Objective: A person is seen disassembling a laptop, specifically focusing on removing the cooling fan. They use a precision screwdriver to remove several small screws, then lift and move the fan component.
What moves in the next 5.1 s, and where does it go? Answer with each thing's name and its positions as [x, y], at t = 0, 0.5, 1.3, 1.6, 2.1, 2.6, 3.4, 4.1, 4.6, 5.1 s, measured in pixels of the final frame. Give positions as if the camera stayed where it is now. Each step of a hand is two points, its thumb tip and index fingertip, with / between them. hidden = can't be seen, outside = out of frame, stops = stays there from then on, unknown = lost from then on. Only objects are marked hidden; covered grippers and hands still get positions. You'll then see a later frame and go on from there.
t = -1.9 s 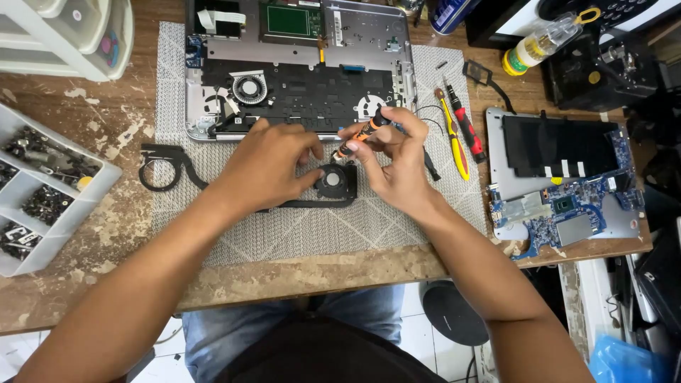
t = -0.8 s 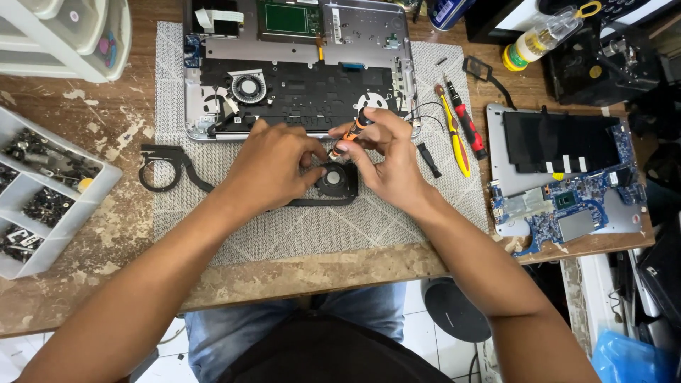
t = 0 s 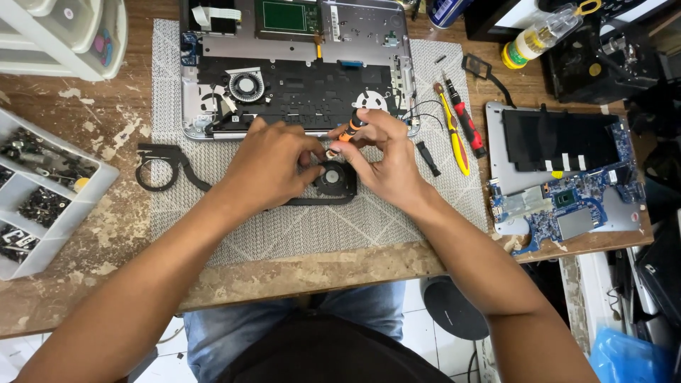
right hand: [336, 143]/[360, 111] [343, 154]/[354, 125] [339, 150]/[350, 118] [337, 152]/[349, 118] [335, 152]/[346, 115] [332, 149]/[345, 113] [339, 152]/[360, 117] [335, 147]/[364, 114] [334, 147]/[363, 116] [333, 147]/[360, 112]

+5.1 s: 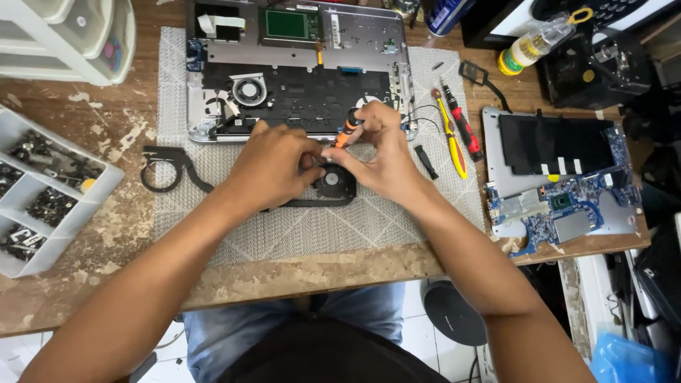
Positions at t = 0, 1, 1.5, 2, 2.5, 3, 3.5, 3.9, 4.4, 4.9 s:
orange and black precision screwdriver: [344, 135] [344, 139] [339, 140] [339, 144] [341, 140] [338, 144] [339, 143] [336, 144] [384, 111] [379, 115]
left hand: [314, 175]/[319, 165] [315, 176]/[318, 166] [315, 177]/[319, 167] [316, 177]/[319, 166] [316, 178]/[319, 168] [316, 176]/[321, 166] [317, 176]/[321, 166] [317, 176]/[320, 164] [328, 176]/[328, 164] [334, 179]/[331, 175]
right hand: [332, 150]/[359, 116] [337, 151]/[366, 123] [338, 156]/[352, 121] [338, 160]/[356, 132] [335, 153]/[356, 120] [336, 155]/[349, 125] [337, 154]/[353, 125] [337, 154]/[349, 126] [364, 127]/[419, 81] [360, 132]/[407, 86]

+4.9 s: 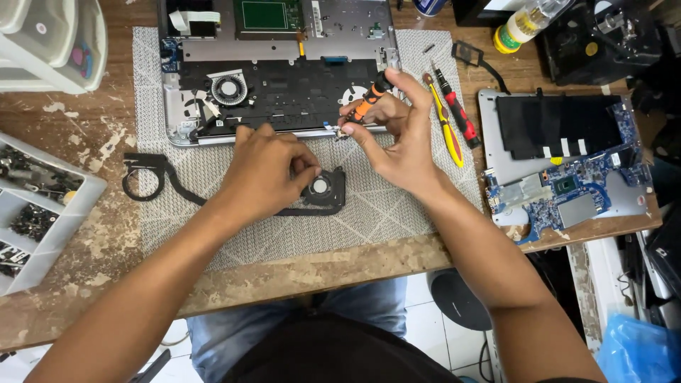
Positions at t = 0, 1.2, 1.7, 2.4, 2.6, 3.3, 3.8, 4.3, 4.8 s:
orange and black precision screwdriver: [363, 107] [367, 107] [367, 105] [368, 106] [370, 107] [367, 110] [363, 115] [340, 128] [335, 132]
black cooling fan with heat pipe: [319, 188] [312, 179] [311, 174] [312, 179] [317, 185] [317, 185] [329, 175] stops
left hand: [322, 176]/[320, 171] [313, 182]/[317, 160] [307, 169]/[322, 149] [301, 160]/[321, 145] [304, 165]/[320, 146] [299, 182]/[323, 147] [312, 173]/[328, 146] [309, 176]/[317, 151] [310, 177]/[313, 160]
right hand: [345, 126]/[389, 75] [353, 128]/[393, 75] [352, 123]/[396, 68] [353, 125]/[397, 71] [354, 126]/[398, 71] [356, 130]/[399, 80] [355, 133]/[394, 85] [328, 148]/[355, 97] [325, 149]/[346, 106]

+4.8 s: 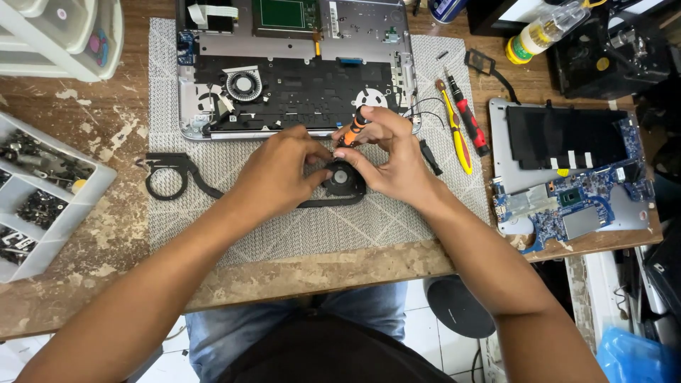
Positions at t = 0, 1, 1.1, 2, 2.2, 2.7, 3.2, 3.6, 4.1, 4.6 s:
orange and black precision screwdriver: [350, 134] [346, 142] [346, 140] [344, 141] [364, 126] [372, 131] stops
left hand: [323, 177]/[326, 161] [322, 177]/[324, 163] [322, 177]/[324, 163] [323, 176]/[327, 160] [329, 174]/[331, 161] [331, 171]/[333, 163] [329, 171]/[332, 164] [330, 170]/[337, 163] [334, 169]/[345, 166] [332, 168]/[345, 165]
right hand: [339, 150]/[364, 109] [351, 155]/[357, 122] [350, 153]/[356, 117] [348, 154]/[355, 118] [353, 145]/[386, 94] [367, 151]/[388, 106] [367, 150]/[387, 107] [368, 150]/[387, 109] [366, 150]/[383, 107] [358, 149]/[378, 110]

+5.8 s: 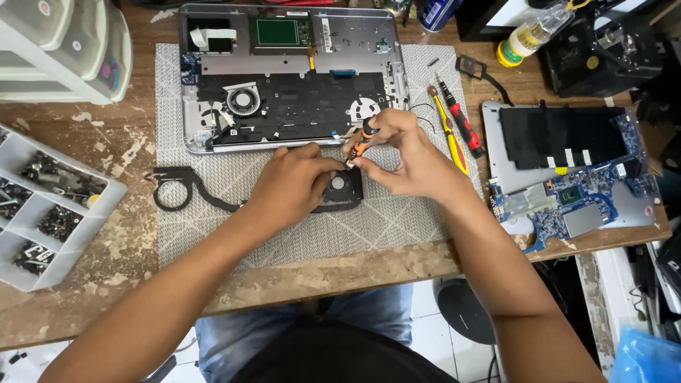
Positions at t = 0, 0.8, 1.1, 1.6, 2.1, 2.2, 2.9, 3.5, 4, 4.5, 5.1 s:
orange and black precision screwdriver: [360, 145] [362, 145] [380, 126] [362, 112] [354, 106] [363, 101] [382, 107] [382, 109] [383, 110] [381, 117] [379, 119]
black cooling fan with heat pipe: [337, 184] [337, 184] [337, 184] [338, 185] [337, 184] [336, 175] [338, 168] stops
left hand: [326, 174]/[339, 174] [328, 174]/[340, 173] [328, 173]/[342, 170] [343, 201]/[347, 172] [337, 216]/[337, 171] [339, 206]/[338, 160] [331, 146]/[328, 132] [332, 148]/[328, 144] [328, 150]/[323, 141] [326, 151]/[323, 141] [320, 149]/[324, 144]
right hand: [366, 159]/[376, 128] [366, 158]/[377, 130] [371, 145]/[411, 102] [359, 120]/[398, 105] [353, 113]/[389, 100] [361, 107]/[400, 94] [382, 105]/[418, 88] [381, 106]/[418, 89] [377, 108]/[419, 89] [374, 116]/[425, 104] [374, 127]/[425, 105]

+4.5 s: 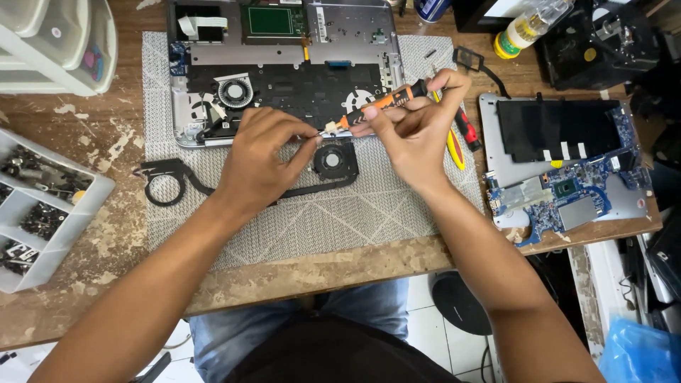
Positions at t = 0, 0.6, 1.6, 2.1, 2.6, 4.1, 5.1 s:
orange and black precision screwdriver: [376, 109] [374, 111] [379, 107] [380, 106] [348, 138] [326, 156] [326, 153]
left hand: [319, 144]/[316, 134] [313, 142]/[317, 137] [315, 136]/[324, 131] [321, 142]/[318, 123] [311, 169]/[315, 155] [311, 170]/[309, 162] [309, 171]/[308, 161]
right hand: [369, 108]/[421, 95] [368, 119]/[421, 96] [372, 114]/[423, 91] [369, 112]/[423, 97] [343, 149]/[368, 107] [332, 166]/[335, 141] [324, 165]/[337, 135]

